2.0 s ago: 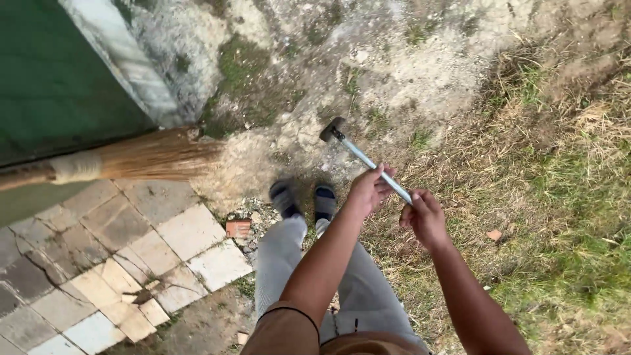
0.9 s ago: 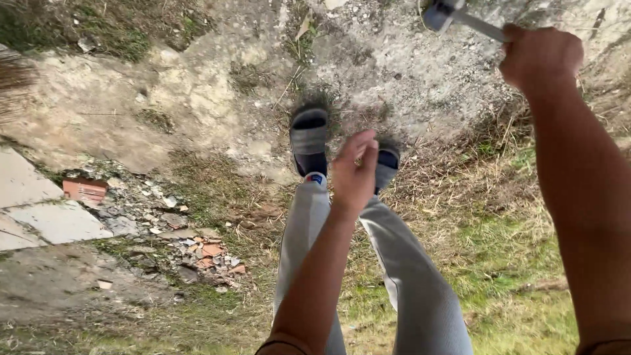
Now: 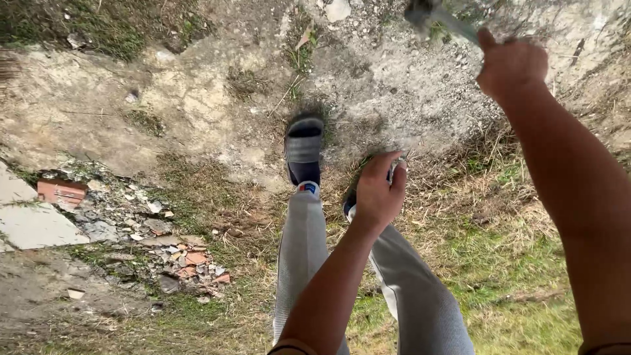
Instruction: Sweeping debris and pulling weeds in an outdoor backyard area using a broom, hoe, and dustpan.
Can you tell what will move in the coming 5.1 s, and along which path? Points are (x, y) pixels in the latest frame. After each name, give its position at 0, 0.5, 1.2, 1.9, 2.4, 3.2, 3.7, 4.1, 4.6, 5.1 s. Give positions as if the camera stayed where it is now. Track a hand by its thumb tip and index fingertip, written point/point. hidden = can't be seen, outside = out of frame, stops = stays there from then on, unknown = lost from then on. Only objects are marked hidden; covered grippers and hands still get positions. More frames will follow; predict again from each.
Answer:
small hoe with light blue metal handle: (456, 25) (450, 20) (462, 20) (475, 32) (472, 46) (566, 140) (578, 235) (537, 300) outside outside
left hand: (401, 164)/(398, 152) (396, 164)/(395, 154) (407, 158)/(405, 148) (402, 156)/(400, 146) (409, 161)/(406, 150) (411, 161)/(409, 150) (419, 189)/(417, 176) (509, 221)/(512, 202) outside outside
right hand: (497, 57)/(490, 15) (490, 56)/(473, 21) (496, 63)/(488, 21) (486, 70)/(492, 32) (497, 86)/(499, 52) (569, 191)/(573, 180) (553, 264)/(549, 262) (518, 324)/(511, 320) (617, 278)/(616, 272) outside

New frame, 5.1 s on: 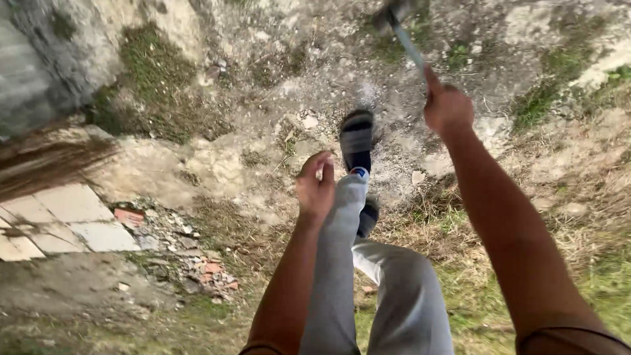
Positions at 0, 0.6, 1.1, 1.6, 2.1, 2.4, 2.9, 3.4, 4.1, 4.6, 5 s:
small hoe with light blue metal handle: (408, 46) (379, 47) (363, 53) (382, 36) (392, 55) (376, 55) (393, 49) (369, 48) (380, 58) (348, 48) (408, 32)
left hand: (328, 159)/(326, 149) (341, 129)/(340, 124) (342, 129)/(339, 124) (350, 134)/(346, 128) (365, 136)/(361, 128) (364, 132)/(361, 124) (364, 130)/(363, 121) (368, 126)/(364, 117) (359, 123)/(356, 116) (364, 125)/(360, 116) (372, 133)/(369, 124)
right hand: (427, 92)/(427, 63) (411, 59)/(393, 39) (403, 61)/(386, 43) (398, 52)/(388, 34) (432, 71)/(421, 45) (412, 64)/(405, 43) (439, 62)/(433, 43) (404, 59)/(400, 41) (414, 60)/(414, 43) (387, 60)/(387, 44) (440, 43)/(449, 24)

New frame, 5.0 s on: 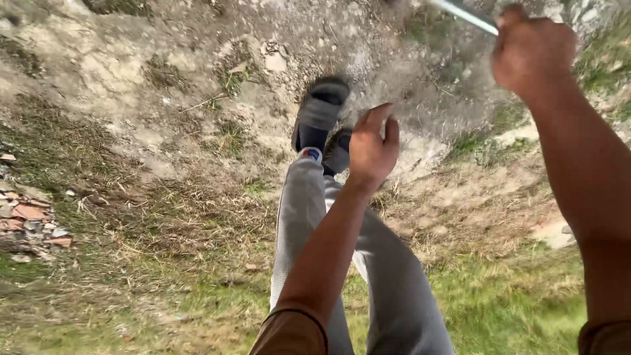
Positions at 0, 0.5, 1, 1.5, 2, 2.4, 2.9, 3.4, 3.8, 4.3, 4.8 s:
small hoe with light blue metal handle: (465, 16) (456, 18) (454, 10) (540, 93) (502, 93) (500, 95) (479, 92) (511, 106) (480, 170) (490, 171) (493, 177)
left hand: (393, 122)/(392, 109) (406, 128)/(405, 115) (405, 115)/(406, 102) (412, 131)/(408, 119) (430, 138)/(427, 125) (429, 141)/(425, 130) (444, 145)/(440, 133) (456, 146)/(451, 134) (446, 147)/(443, 135) (445, 148)/(444, 139) (447, 156)/(446, 146)
right hand: (496, 50)/(510, 33) (465, 51)/(472, 44) (468, 45)/(482, 39) (549, 129)/(555, 137) (501, 126)/(502, 132) (503, 131)/(508, 129) (486, 136)/(492, 123) (507, 148)/(513, 140) (477, 197)/(478, 191) (475, 199)/(477, 199) (480, 206)/(488, 202)

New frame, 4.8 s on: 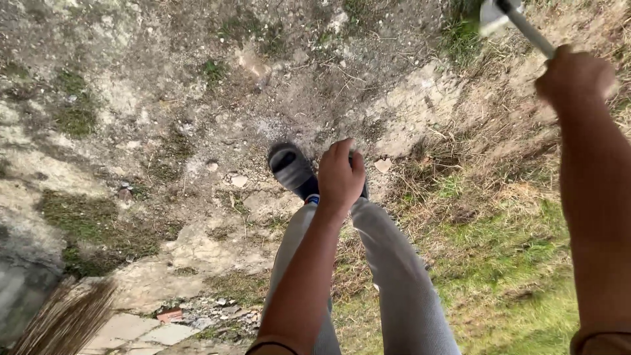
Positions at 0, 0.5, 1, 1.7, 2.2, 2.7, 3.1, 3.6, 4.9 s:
small hoe with light blue metal handle: (528, 32) (492, 29) (529, 24) (512, 44) (512, 52) (581, 75) (558, 64) (529, 60) outside
left hand: (358, 151)/(353, 139) (366, 155)/(361, 144) (362, 157)/(358, 145) (362, 158)/(357, 146) (364, 161)/(359, 150) (365, 164)/(360, 150) (365, 168)/(362, 155) (360, 164)/(356, 152) (398, 93)/(386, 78)
right hand: (544, 85)/(558, 66) (529, 67)/(545, 55) (517, 61)/(529, 56) (547, 75)/(561, 74) (529, 86)/(545, 96) (574, 92)/(565, 94) (563, 89)/(568, 88) (538, 114)/(555, 104) outside

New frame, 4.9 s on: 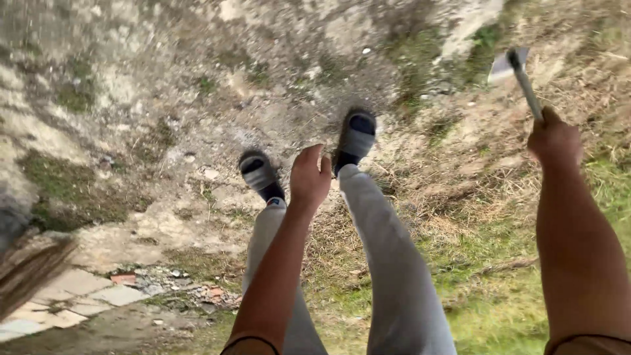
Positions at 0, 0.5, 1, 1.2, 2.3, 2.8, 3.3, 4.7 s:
small hoe with light blue metal handle: (527, 91) (448, 48) (539, 25) (532, 55) (576, 66) (531, 72) stops
left hand: (326, 157)/(322, 144) (393, 81)/(388, 68) (385, 68)/(380, 61) (390, 61)/(385, 52) unknown
right hand: (535, 123)/(541, 109) (455, 103)/(440, 78) (517, 82)/(528, 55) (515, 118)/(522, 102) (518, 88)/(544, 84) (403, 59)/(409, 49) (496, 86)/(518, 83) (414, 63)/(413, 69)

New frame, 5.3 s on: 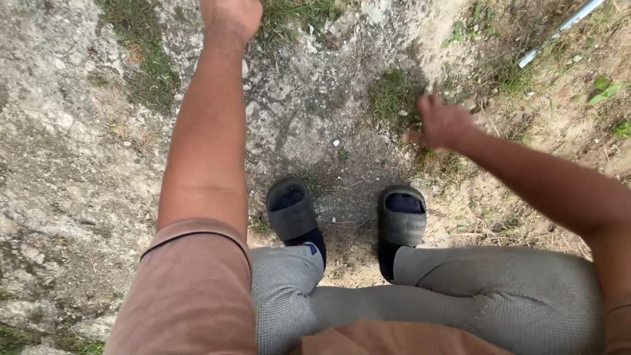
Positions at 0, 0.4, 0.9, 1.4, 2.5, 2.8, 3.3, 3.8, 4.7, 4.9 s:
clump of green weeds: hidden hidden outside outside outside outside outside outside outside (322, 49)
right hand: (416, 123)/(430, 112) (463, 108)/(462, 99) (421, 119)/(424, 123) (453, 26)/outside outside outside outside outside (326, 2)/(330, 28) (340, 46)/(344, 40)

